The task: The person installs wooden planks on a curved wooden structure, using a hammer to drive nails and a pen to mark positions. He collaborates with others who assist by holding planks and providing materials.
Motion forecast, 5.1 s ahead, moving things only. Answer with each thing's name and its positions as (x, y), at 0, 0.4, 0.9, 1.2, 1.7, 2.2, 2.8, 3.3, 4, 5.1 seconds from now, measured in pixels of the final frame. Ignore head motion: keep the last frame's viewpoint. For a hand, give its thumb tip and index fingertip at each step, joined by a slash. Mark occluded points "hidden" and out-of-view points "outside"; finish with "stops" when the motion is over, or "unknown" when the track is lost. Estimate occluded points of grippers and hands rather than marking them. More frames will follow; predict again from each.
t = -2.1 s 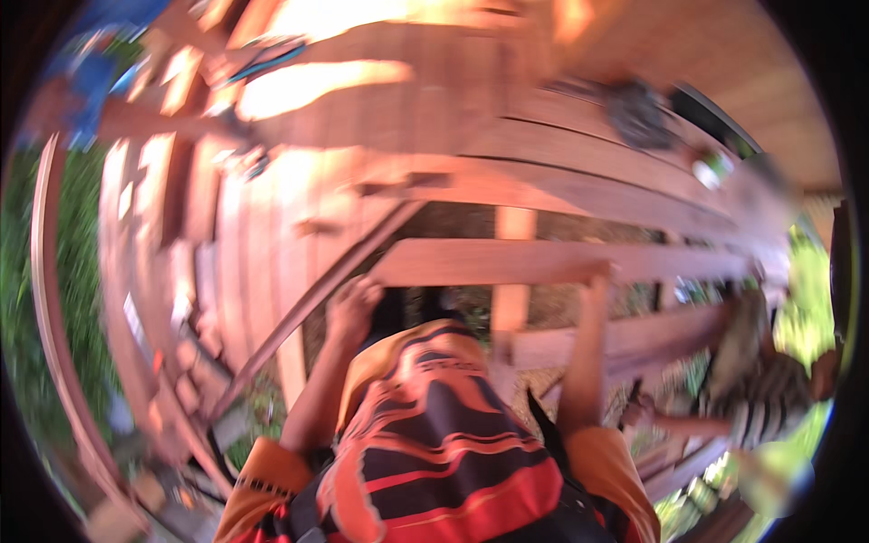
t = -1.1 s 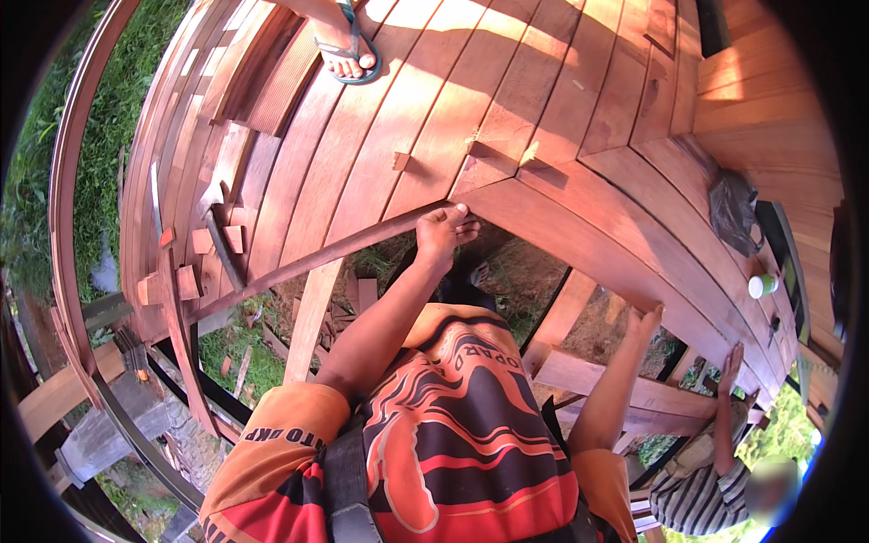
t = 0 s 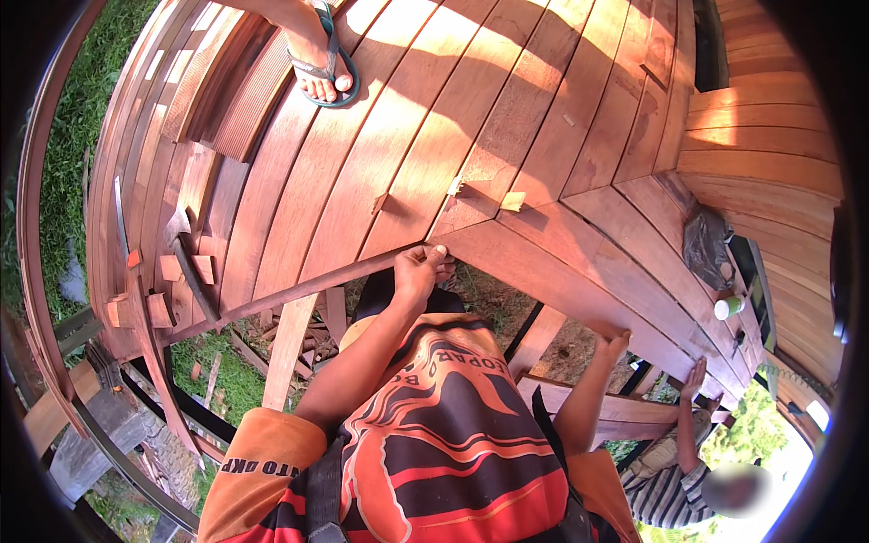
long wooden plank with mitred end: (591, 296) (587, 295) (591, 296) (589, 294) (594, 290) (593, 312) (602, 331) stops
left hand: (443, 246)/(445, 255) (443, 246)/(445, 256) (444, 240)/(446, 248) (442, 240)/(444, 248) (444, 234)/(445, 241) (450, 231)/(451, 241) (354, 333)/(356, 323) (355, 321)/(343, 311) stops
right hand: (630, 331)/(626, 321) (632, 329)/(625, 321) (630, 325)/(623, 315) (630, 324)/(622, 314) (631, 318)/(623, 308) (615, 326)/(627, 328) (427, 303)/(432, 274) (445, 361)/(468, 347) (470, 401)/(503, 406) (469, 403)/(501, 407)

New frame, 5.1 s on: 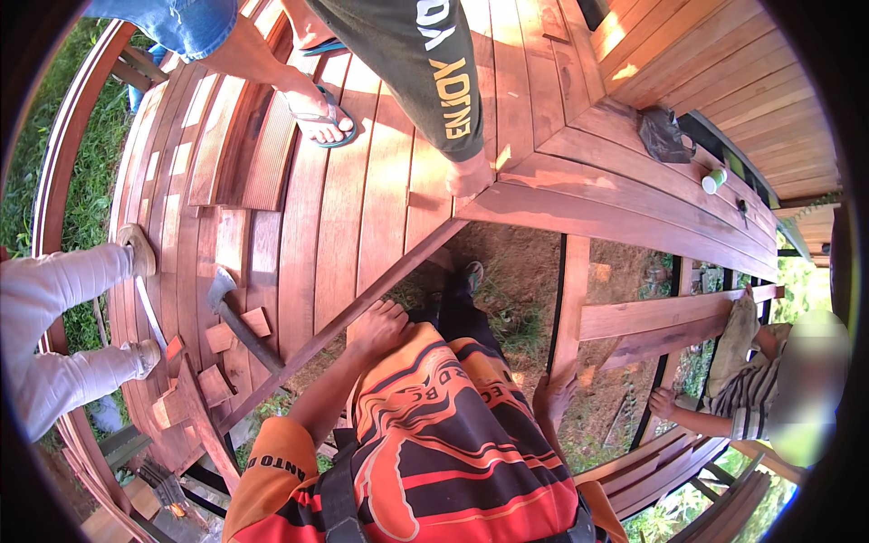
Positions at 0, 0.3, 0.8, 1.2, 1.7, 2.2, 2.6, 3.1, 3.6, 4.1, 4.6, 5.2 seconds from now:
long wooden plank with mitred end: (619, 223) (619, 223) (619, 223) (619, 223) (619, 223) (619, 223) (619, 223) (619, 223) (621, 225) (612, 215) (600, 211) (603, 213)
left hand: (414, 327)/(400, 324) (414, 327)/(400, 323) (414, 329)/(400, 324) (416, 328)/(402, 324) (417, 327)/(404, 325) (418, 324)/(406, 321) (417, 326)/(404, 323) (408, 319)/(402, 318) (449, 246)/(448, 250) (454, 222)/(456, 229) (464, 226)/(468, 232) (460, 220)/(464, 227)
right hand: (546, 376)/(577, 366) (547, 377)/(577, 367) (547, 376)/(578, 366) (548, 377)/(580, 368) (549, 352)/(582, 332) (541, 312)/(564, 289) (541, 314)/(560, 299) (506, 215)/(498, 218) (509, 219)/(502, 219) (536, 224)/(526, 222) (547, 226)/(535, 227) (543, 221)/(530, 224)

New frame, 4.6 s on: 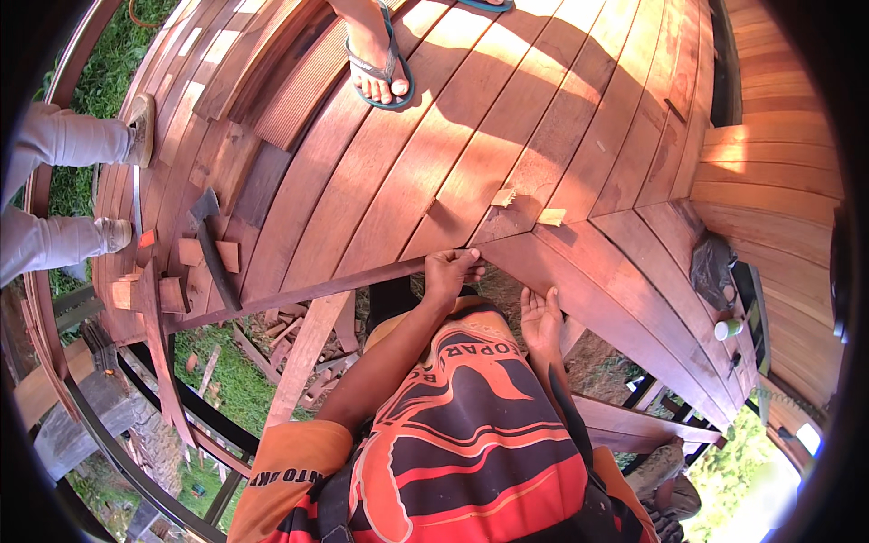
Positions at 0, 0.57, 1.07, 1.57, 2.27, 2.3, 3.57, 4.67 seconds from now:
left hand: (475, 249)/(477, 256) (474, 241)/(475, 248) (470, 246)/(470, 253) (468, 257)/(471, 262) (472, 261)/(474, 260) (472, 261)/(474, 260) (471, 260)/(475, 262) (461, 264)/(466, 265)

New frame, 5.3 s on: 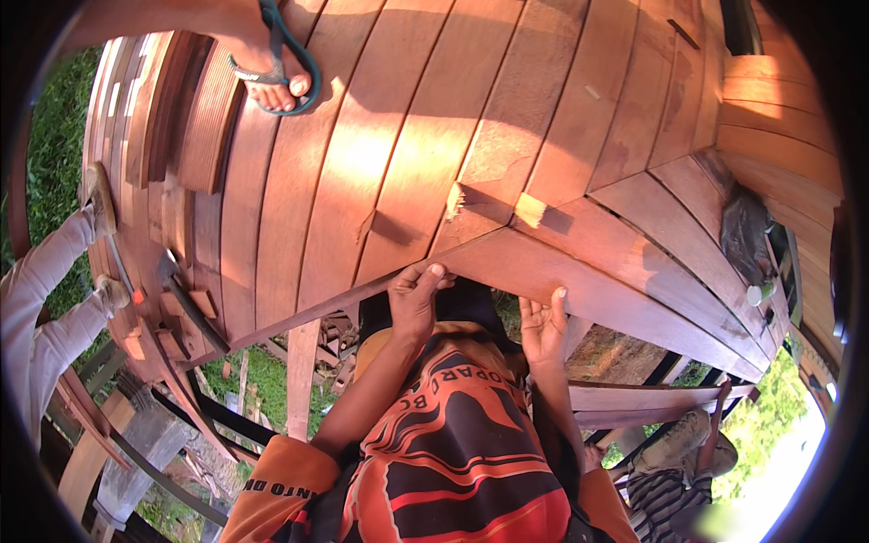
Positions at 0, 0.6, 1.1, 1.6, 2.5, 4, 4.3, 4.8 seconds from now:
long wooden plank with mitred end: (608, 305) (611, 305) (657, 325) (665, 318) (623, 298) stops
left hand: (436, 267)/(443, 265) (435, 264)/(444, 262) (402, 236)/(415, 231) (405, 218)/(417, 218) (400, 210)/(417, 201) (399, 307)/(415, 294) (423, 308)/(419, 316) (438, 289)/(434, 279)
right hand: (563, 291)/(552, 274) (562, 289)/(549, 273) (529, 262)/(522, 252) (535, 249)/(525, 232) (501, 404)/(492, 397) unknown

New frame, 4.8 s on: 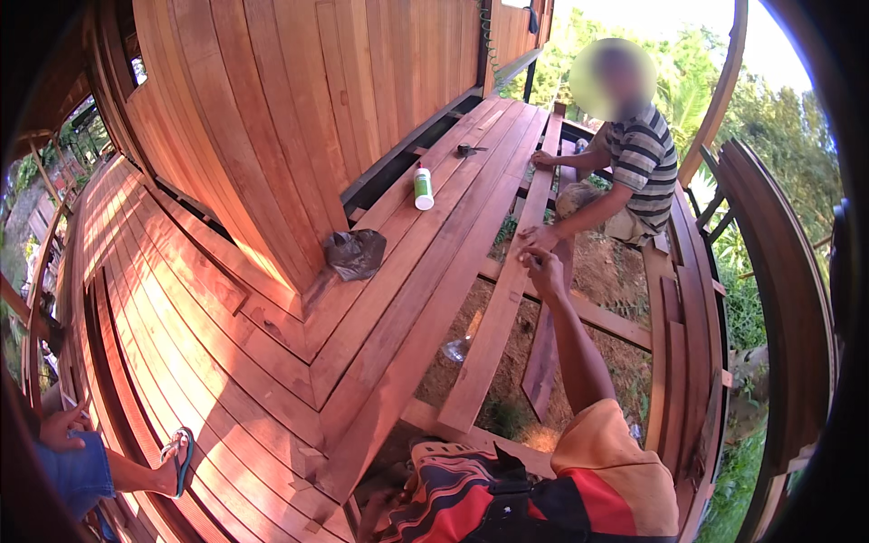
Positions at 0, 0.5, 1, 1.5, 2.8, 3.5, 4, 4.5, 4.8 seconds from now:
black pen: hidden hidden hidden hidden (346, 366) (344, 375) (355, 358) stops
left hand: (391, 502)/(392, 501) (363, 529)/(367, 518) (395, 515)/(387, 506) (412, 509)/(417, 509) (432, 496)/(432, 487) (392, 479)/(390, 473) (406, 469)/(406, 463) stops
right hand: (524, 254)/(525, 247) (504, 209)/(500, 206) (601, 183)/(597, 175) (591, 187)/(588, 177) (346, 373)/(336, 376) (347, 389)/(342, 390) (357, 371)/(354, 372) stops

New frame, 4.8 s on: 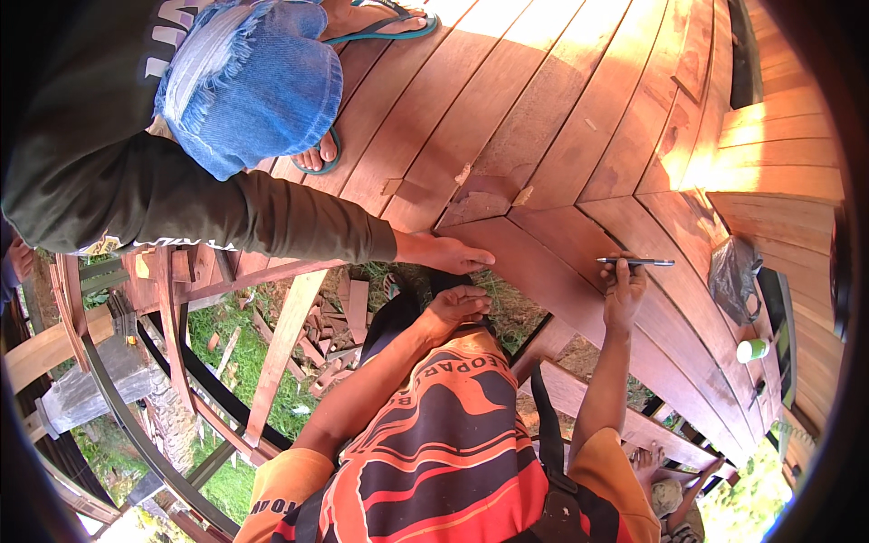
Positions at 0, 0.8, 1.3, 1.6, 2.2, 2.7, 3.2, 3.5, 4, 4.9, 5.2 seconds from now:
black pen: (635, 261) (635, 260) (636, 260) (636, 259) (645, 274) (611, 356) (516, 410) (489, 461) (410, 428) (399, 454) (439, 483)
left hand: (481, 302)/(485, 293) (476, 302)/(480, 294) (475, 301)/(478, 292) (472, 302)/(476, 293) (471, 305)/(474, 295) (379, 325)/(380, 305) (341, 310)/(338, 299) (342, 310)/(340, 298) (349, 303)/(346, 288) stops
right hand: (623, 261)/(621, 253) (622, 260)/(621, 252) (622, 259)/(620, 251) (622, 258)/(621, 251) (648, 272)/(638, 272) (601, 335)/(594, 319) (495, 405)/(491, 390) (478, 450)/(473, 443) (397, 422)/(394, 413) (395, 448)/(397, 433) (443, 488)/(468, 469)

